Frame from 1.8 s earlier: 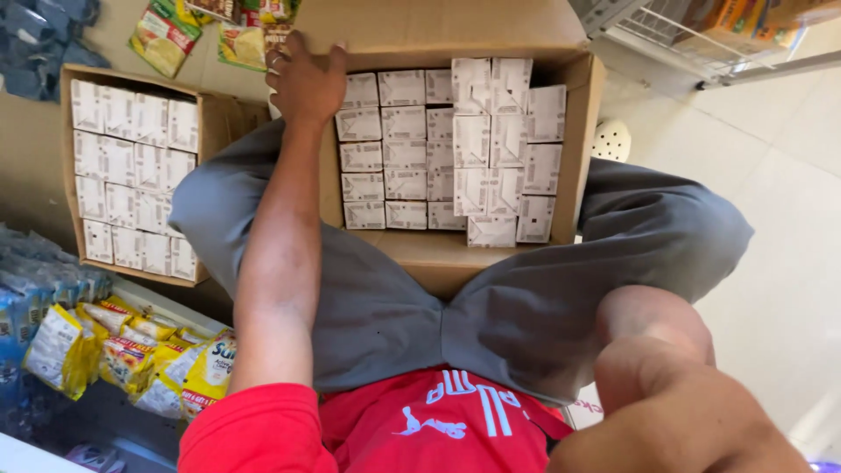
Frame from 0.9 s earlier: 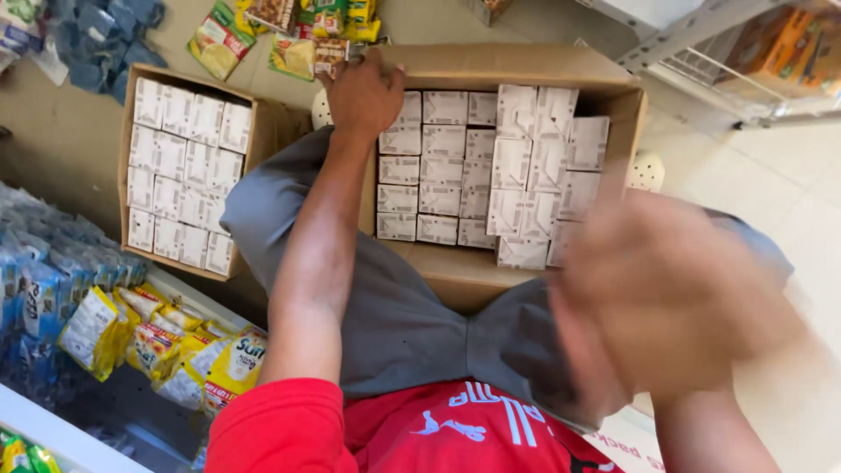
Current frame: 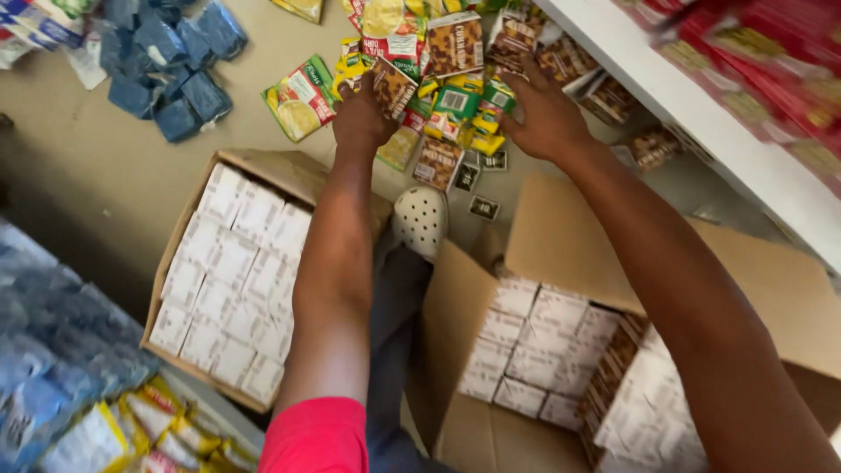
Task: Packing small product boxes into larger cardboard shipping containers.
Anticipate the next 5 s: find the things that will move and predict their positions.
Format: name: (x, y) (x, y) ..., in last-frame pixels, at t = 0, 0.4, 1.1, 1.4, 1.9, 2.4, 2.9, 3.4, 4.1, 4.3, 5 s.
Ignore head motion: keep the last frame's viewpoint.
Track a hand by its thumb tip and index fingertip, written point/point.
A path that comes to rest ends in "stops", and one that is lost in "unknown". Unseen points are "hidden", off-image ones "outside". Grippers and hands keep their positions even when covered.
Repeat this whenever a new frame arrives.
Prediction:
large open cardboard box: (578, 355) (578, 355) (575, 298) (582, 318) stops
small brown and white matchbox pack: (392, 87) (415, 92) (428, 98) (530, 189) (581, 379) (539, 369) (534, 363) (533, 371) (545, 374) (546, 375) (553, 378)
left hand: (400, 128)/(369, 73) (431, 125)/(394, 66) (426, 86)/(412, 70) (509, 175)/(505, 111) (575, 415)/(603, 347) (543, 359)/(543, 329) (536, 348)/(524, 333) (529, 364)/(527, 338) (546, 376)/(543, 337) (548, 376)/(540, 319) (555, 380)/(543, 318)
right hand: (498, 122)/(500, 76) (457, 97)/(460, 25) (491, 125)/(493, 101) (528, 210)/(558, 123) (572, 356)/(574, 333) (559, 354)/(542, 350) (568, 348)/(557, 342) (572, 381)/(567, 348) (580, 363)/(576, 337) (586, 358)/(587, 335) (571, 369)/(578, 353)

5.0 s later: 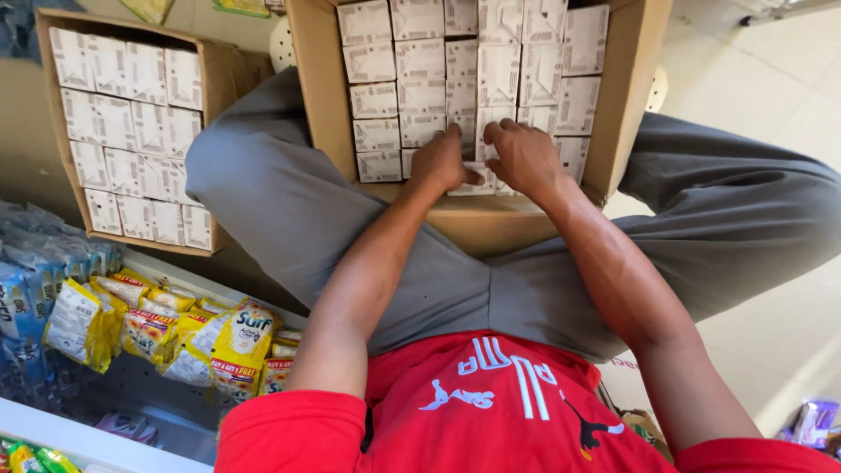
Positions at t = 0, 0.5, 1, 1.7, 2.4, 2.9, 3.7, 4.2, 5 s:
large open cardboard box: (473, 92) (464, 96) (464, 121) (494, 113) stops
small brown and white matchbox pack: (476, 180) (486, 202) stops
small brown and white matchbox pack: hidden hidden outside outside outside outside (478, 70) (494, 48) (505, 45)
left hand: (484, 185)/(456, 131) outside outside/(376, 6) (378, 7)/outside outside outside (485, 70)/(459, 65) (496, 50)/(478, 50) (509, 48)/(489, 47)
right hand: (489, 163)/(491, 143) (484, 95)/(492, 76) outside outside outside outside (499, 107)/(496, 90) (506, 103)/(515, 75) (513, 106)/(519, 76)

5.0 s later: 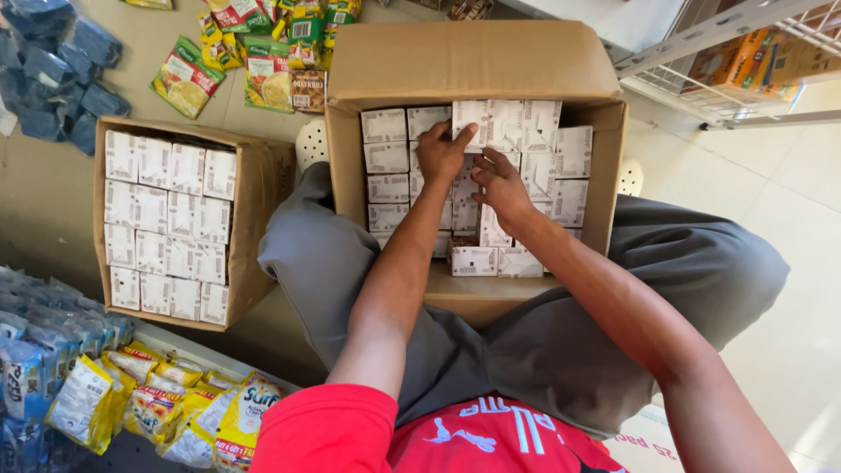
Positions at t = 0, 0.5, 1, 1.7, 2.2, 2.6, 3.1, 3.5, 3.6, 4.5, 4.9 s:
large open cardboard box: (473, 177) (473, 177) (468, 172) (440, 190) (445, 203) (456, 200) stops
small brown and white matchbox pack: (470, 125) (469, 126) (445, 151) stops
small brown and white matchbox pack: (441, 60) (441, 60) (441, 60) (441, 60) (441, 60) (460, 77) (440, 79) outside outside (438, 205) (452, 210)
left hand: (474, 127)/(459, 125) (469, 113)/(446, 111) (441, 89)/(421, 56) (409, 117)/(378, 112) (433, 71)/(428, 65) (453, 103)/(451, 72) (451, 65)/(435, 78) outside outside (455, 204)/(423, 191) (466, 206)/(436, 197)
right hand: (478, 174)/(484, 150) (487, 159)/(491, 141) (505, 104)/(520, 64) (450, 95)/(472, 97) (449, 102)/(454, 101) (474, 108)/(477, 83) (455, 85)/(449, 100) (399, 15)/(392, 34) outside/(384, 13) (464, 207)/(452, 191) (466, 221)/(455, 204)

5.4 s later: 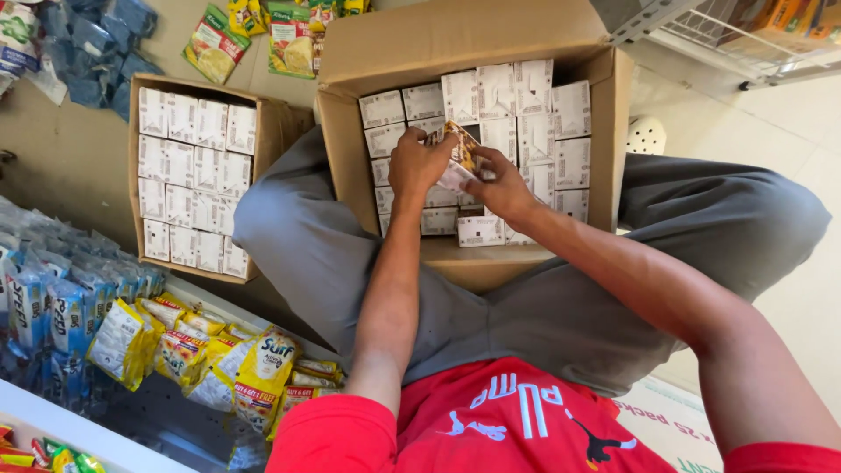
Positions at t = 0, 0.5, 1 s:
left hand: (456, 134)/(422, 136) (459, 149)/(448, 147) (455, 151)/(447, 137)
right hand: (463, 183)/(473, 150) (478, 172)/(479, 168) (480, 177)/(481, 166)

